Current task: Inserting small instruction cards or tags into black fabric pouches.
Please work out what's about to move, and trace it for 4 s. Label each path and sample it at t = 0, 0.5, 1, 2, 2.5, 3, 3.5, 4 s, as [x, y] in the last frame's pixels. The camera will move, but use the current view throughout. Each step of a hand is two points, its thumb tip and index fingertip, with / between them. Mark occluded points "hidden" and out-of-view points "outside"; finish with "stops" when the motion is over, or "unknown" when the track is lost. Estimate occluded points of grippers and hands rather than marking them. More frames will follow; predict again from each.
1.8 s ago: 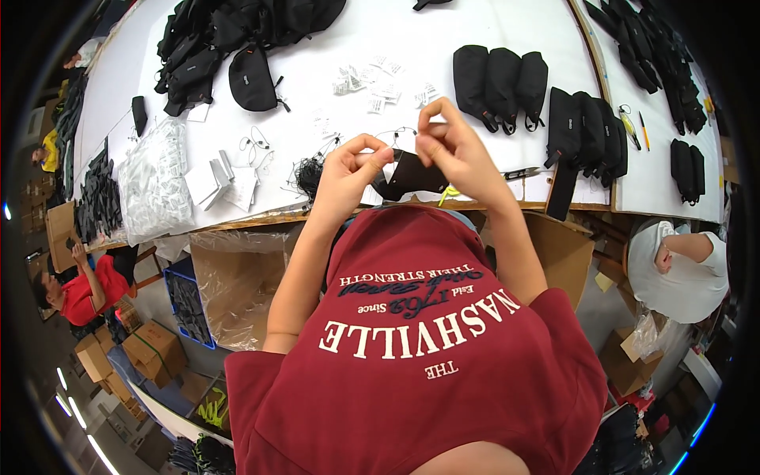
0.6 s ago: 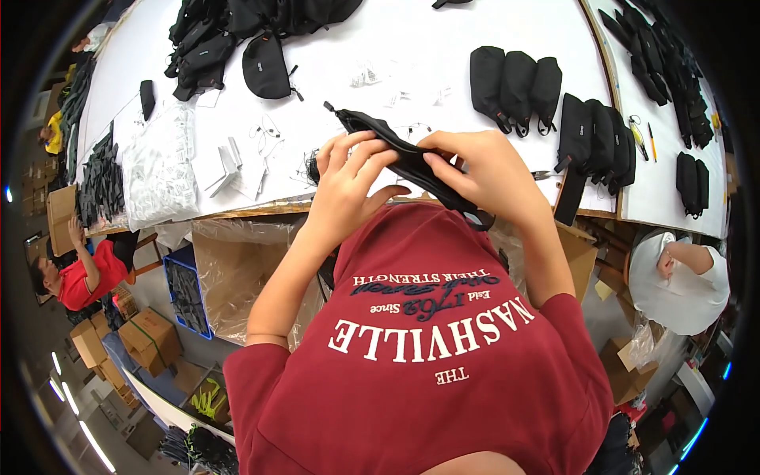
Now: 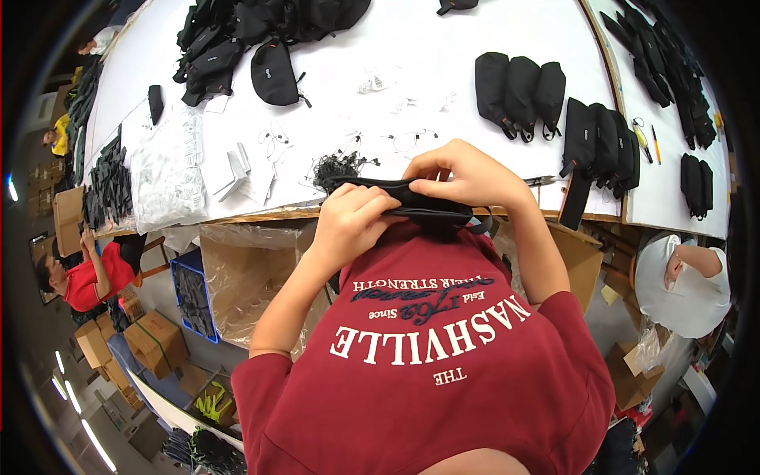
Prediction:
black zippered fabric pouch: [410, 199] [404, 187] [415, 196] [386, 186] [420, 195] [425, 191] [415, 190] [420, 173]
folded black-and-white instruction tag: hidden hidden hidden [527, 191] [478, 135] [461, 126] hidden hidden
small white desiccant packet: [444, 106] [451, 103] [416, 149] [375, 190] hidden hidden hidden hidden
left hand: [391, 217]/[391, 207] [395, 210]/[383, 197] [406, 228]/[400, 214] [372, 213]/[365, 201] [413, 226]/[407, 215] [407, 214]/[405, 198] [404, 214]/[408, 207] [414, 173]/[389, 135]
right hand: [417, 182]/[411, 179] [443, 104]/[454, 109] [435, 146]/[442, 141] [519, 180]/[499, 160] [489, 115]/[471, 131] [469, 133]/[485, 154] [428, 196]/[449, 188] [444, 202]/[442, 186]

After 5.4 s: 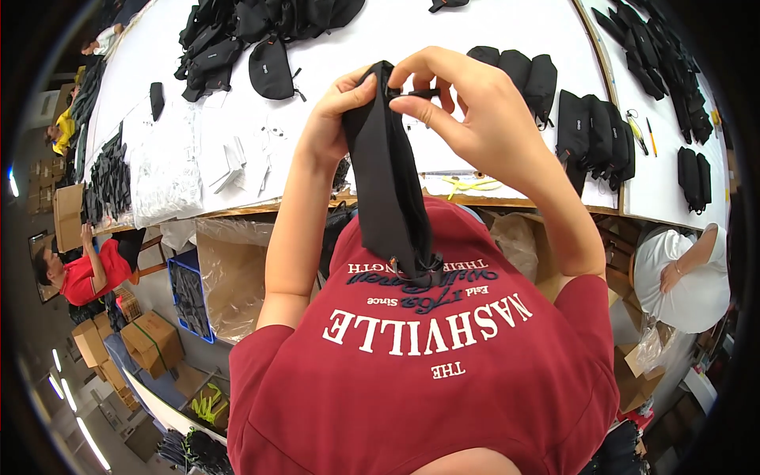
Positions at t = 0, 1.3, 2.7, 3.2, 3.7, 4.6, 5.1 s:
black zippered fabric pouch: [387, 172] [336, 138] [403, 149] [465, 120] [482, 77] stops
folded black-and-white instruction tag: hidden hidden hidden [378, 165] [378, 165] [386, 138] [397, 162]
thin black tag string: hidden hidden hidden hidden [404, 128] [457, 145] [437, 131]
left hand: [369, 77]/[394, 82] [282, 50]/[311, 32] [363, 138]/[353, 125] [348, 142]/[356, 140] [375, 171]/[355, 151] [366, 145]/[359, 136] [389, 184]/[394, 171]
right hand: [406, 97]/[412, 90] [388, 220]/[386, 204] [437, 157]/[451, 109] [506, 133]/[507, 113] [492, 110]/[494, 102] [477, 149]/[482, 145] [440, 139]/[443, 141]

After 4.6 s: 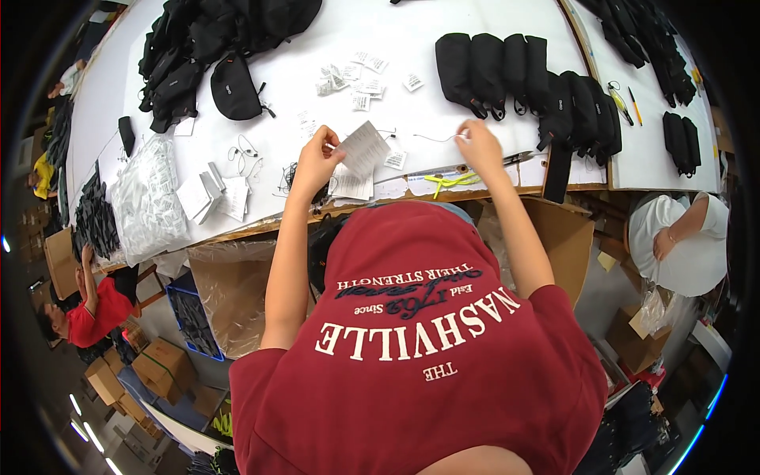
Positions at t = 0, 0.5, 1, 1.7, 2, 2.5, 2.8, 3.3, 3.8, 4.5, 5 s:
black zippered fabric pouch: [235, 87] [235, 87] [235, 87] [235, 87] [235, 87] [235, 87] [235, 87] [247, 99] [272, 88] [370, 127] [397, 151]
folded black-and-white instruction tag: [363, 150] [378, 174] [363, 152] [379, 166] [375, 164] [367, 163] [327, 117] [306, 74] [314, 60] [356, 130] [387, 189]
thin black tag string: [437, 139] [415, 129] [409, 145] [397, 144] [396, 149] [373, 156] [347, 122] [338, 100] hidden hidden [376, 144]
left hand: [344, 153]/[336, 145] [373, 192]/[376, 177] [390, 169]/[382, 152] [391, 166]/[385, 156] [383, 163]/[382, 161] [366, 157]/[370, 159] [345, 130]/[346, 132] [245, 64]/[232, 64] [242, 98]/[233, 102] [360, 141]/[361, 131] [365, 153]/[368, 146]
right hand: [458, 141]/[463, 136] [419, 137]/[423, 139] [413, 145]/[412, 147] [401, 151]/[406, 146] [400, 151]/[404, 147] [377, 156]/[379, 152] [348, 121]/[351, 127] [335, 102]/[336, 107] [327, 110]/[332, 115] [381, 150]/[383, 140] [406, 172]/[404, 169]

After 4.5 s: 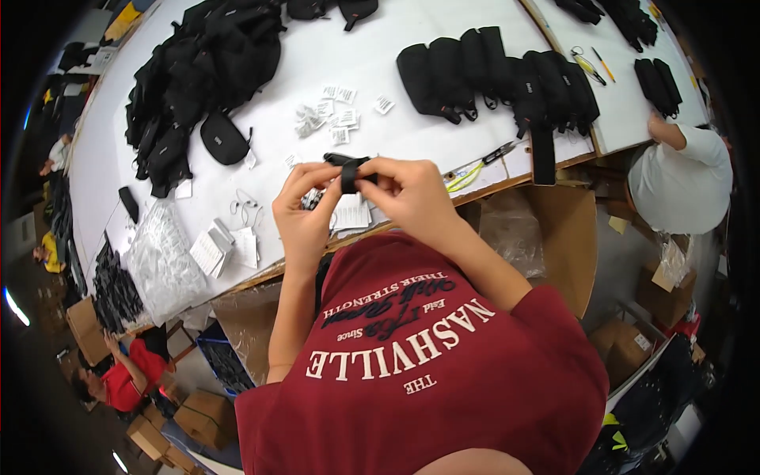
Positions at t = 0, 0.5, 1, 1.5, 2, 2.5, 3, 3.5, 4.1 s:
black zippered fabric pouch: [347, 167] [375, 183] [367, 192] [361, 167] [390, 125] [393, 126] [413, 195] [414, 196] [411, 189]
folded black-and-white instruction tag: [344, 189] [371, 218] [363, 233] [324, 159] [347, 125] [388, 168] [423, 233] [428, 235] hidden
thin black tag string: hidden [356, 182] [359, 189] [358, 189] [370, 169] [366, 151] [375, 161] [382, 186] hidden
left hand: [341, 181]/[340, 172] [345, 196]/[346, 189] [351, 201]/[355, 193] [349, 199]/[351, 192] [365, 194]/[367, 189] [349, 153]/[353, 151] [365, 163]/[368, 162] [373, 188]/[376, 189] [413, 213]/[409, 214]
right hand: [361, 186]/[361, 176] [391, 198]/[389, 196] [376, 209]/[370, 209] [352, 190]/[346, 185] [349, 171]/[377, 154] [409, 157]/[418, 152] [435, 234]/[443, 226] [432, 219]/[434, 218] [429, 198]/[421, 209]

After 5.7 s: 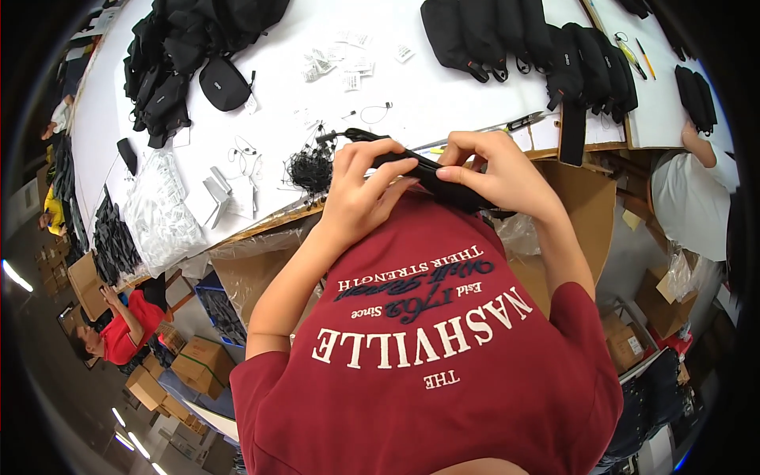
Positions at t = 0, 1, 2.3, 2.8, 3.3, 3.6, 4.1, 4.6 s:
black zippered fabric pouch: [418, 170] [360, 177] [376, 182] [380, 172] [394, 158] [403, 133] [359, 115] [347, 148]
folded black-and-white instruction tag: hidden [450, 204] [370, 115] [391, 89] hidden hidden hidden hidden
left hand: [405, 180]/[409, 160] [341, 196]/[322, 192] [351, 201]/[340, 189] [357, 189]/[349, 173] [320, 106]/[312, 100] [301, 103]/[290, 98] [313, 109]/[308, 86] [264, 94]/[290, 79]
right hand: [444, 172]/[456, 169] [456, 211]/[452, 194] [379, 108]/[378, 132] [406, 97]/[416, 102] [418, 184]/[421, 169] [432, 154]/[431, 146] [409, 142]/[402, 126] [404, 113]/[411, 113]

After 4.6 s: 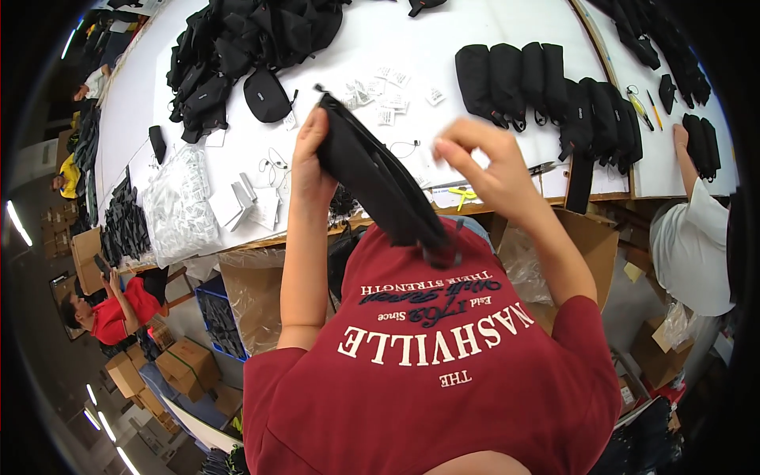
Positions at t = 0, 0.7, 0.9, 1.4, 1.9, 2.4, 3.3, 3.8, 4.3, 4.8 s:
black zippered fabric pouch: [378, 176] [401, 204] [404, 202] [395, 178] [375, 169] [404, 163] [454, 136] [475, 81] stops
folded black-and-white instruction tag: [380, 174] [380, 174] [380, 174] [380, 174] [380, 174] [380, 174] [380, 174] [380, 174] [369, 151] [349, 160]
left hand: [314, 114]/[338, 105] [378, 118]/[399, 123] [385, 117]/[401, 124] [358, 98]/[379, 102] [337, 81]/[357, 89] [309, 135]/[330, 114] [385, 159]/[379, 141] [389, 177]/[382, 154] [368, 155]/[356, 152] [343, 140]/[335, 147]
right hand: [437, 151]/[442, 152] [420, 190]/[406, 129] [417, 183]/[406, 122] [423, 171]/[422, 164] [415, 234]/[414, 224] [460, 154]/[445, 144] [513, 132]/[517, 127] [487, 130]/[489, 122] [421, 152]/[425, 144] [422, 143]/[424, 141]

